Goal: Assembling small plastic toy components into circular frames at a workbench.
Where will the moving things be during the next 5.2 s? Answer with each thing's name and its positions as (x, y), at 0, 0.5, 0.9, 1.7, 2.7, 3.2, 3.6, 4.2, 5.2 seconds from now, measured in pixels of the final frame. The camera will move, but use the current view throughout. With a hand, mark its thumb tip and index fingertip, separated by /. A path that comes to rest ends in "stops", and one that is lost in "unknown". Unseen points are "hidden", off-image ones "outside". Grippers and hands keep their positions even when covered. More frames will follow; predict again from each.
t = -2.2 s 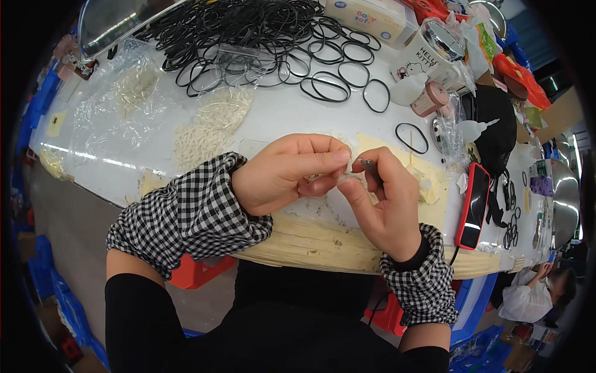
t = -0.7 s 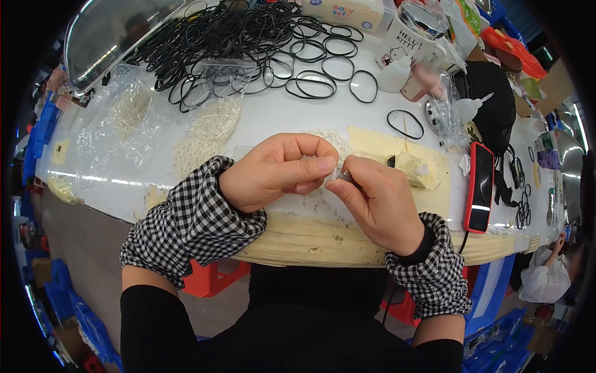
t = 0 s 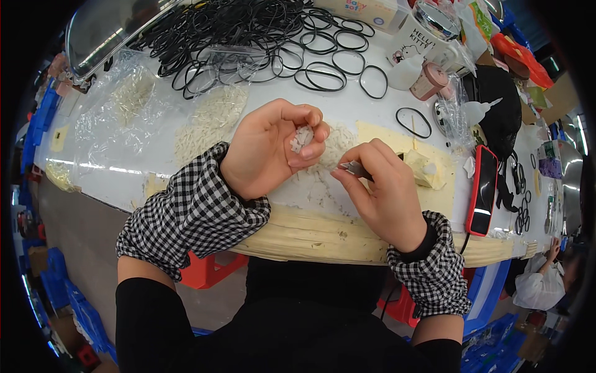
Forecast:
small metal trimming blade: (355, 169) (333, 175) (334, 174) (385, 170) (365, 166) (359, 171) (358, 171) (368, 162) (380, 170)
small white plastic piece: hidden hidden hidden (352, 150) (344, 163) (346, 167) (345, 169) hidden hidden
left hand: (301, 107)/(311, 125) (303, 105)/(309, 121) (306, 105)/(310, 122) (340, 143)/(347, 158) (339, 147)/(345, 162) (339, 154)/(343, 169) (339, 158)/(340, 170) (303, 113)/(312, 123) (336, 145)/(347, 164)
right hand: (336, 175)/(351, 166) (330, 181)/(336, 169) (334, 179)/(337, 170) (365, 160)/(353, 139) (332, 179)/(361, 176) (333, 180)/(362, 180) (332, 179)/(361, 179) (348, 164)/(365, 164) (361, 165)/(359, 151)

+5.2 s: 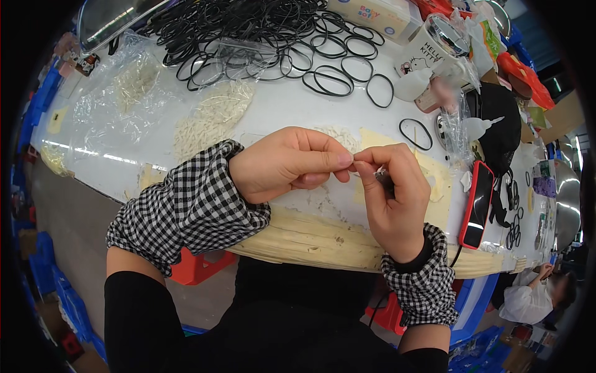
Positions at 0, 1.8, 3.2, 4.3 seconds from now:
small metal trimming blade: (384, 178) (364, 173) (373, 177) (370, 188)
right hand: (365, 172)/(365, 158) (336, 182)/(363, 181) (357, 173)/(362, 160) (353, 178)/(353, 138)

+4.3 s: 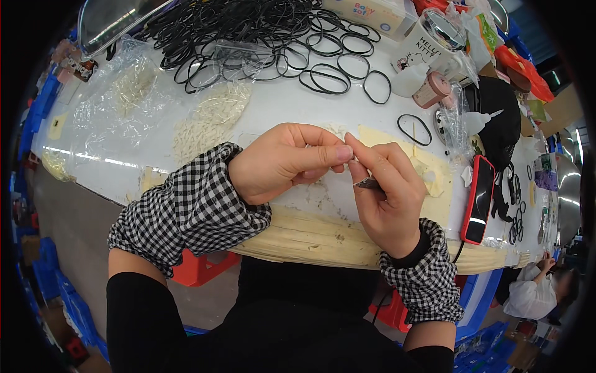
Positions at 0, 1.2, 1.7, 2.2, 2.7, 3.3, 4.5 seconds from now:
small metal trimming blade: (369, 185) (361, 168) (363, 169) (359, 171) (323, 177) (375, 184) (358, 165)
handful of small white plastic parts: hidden (316, 149) (307, 149) (299, 148) (296, 132) (303, 165) hidden
small white plastic piece: (354, 158) (349, 165) (343, 149) (336, 133) hidden hidden hidden
right hand: (352, 176)/(351, 135) (335, 174)/(361, 176) (337, 175)/(361, 177) (331, 177)/(351, 174) (328, 182)/(328, 170) (347, 163)/(358, 155) (334, 171)/(358, 176)

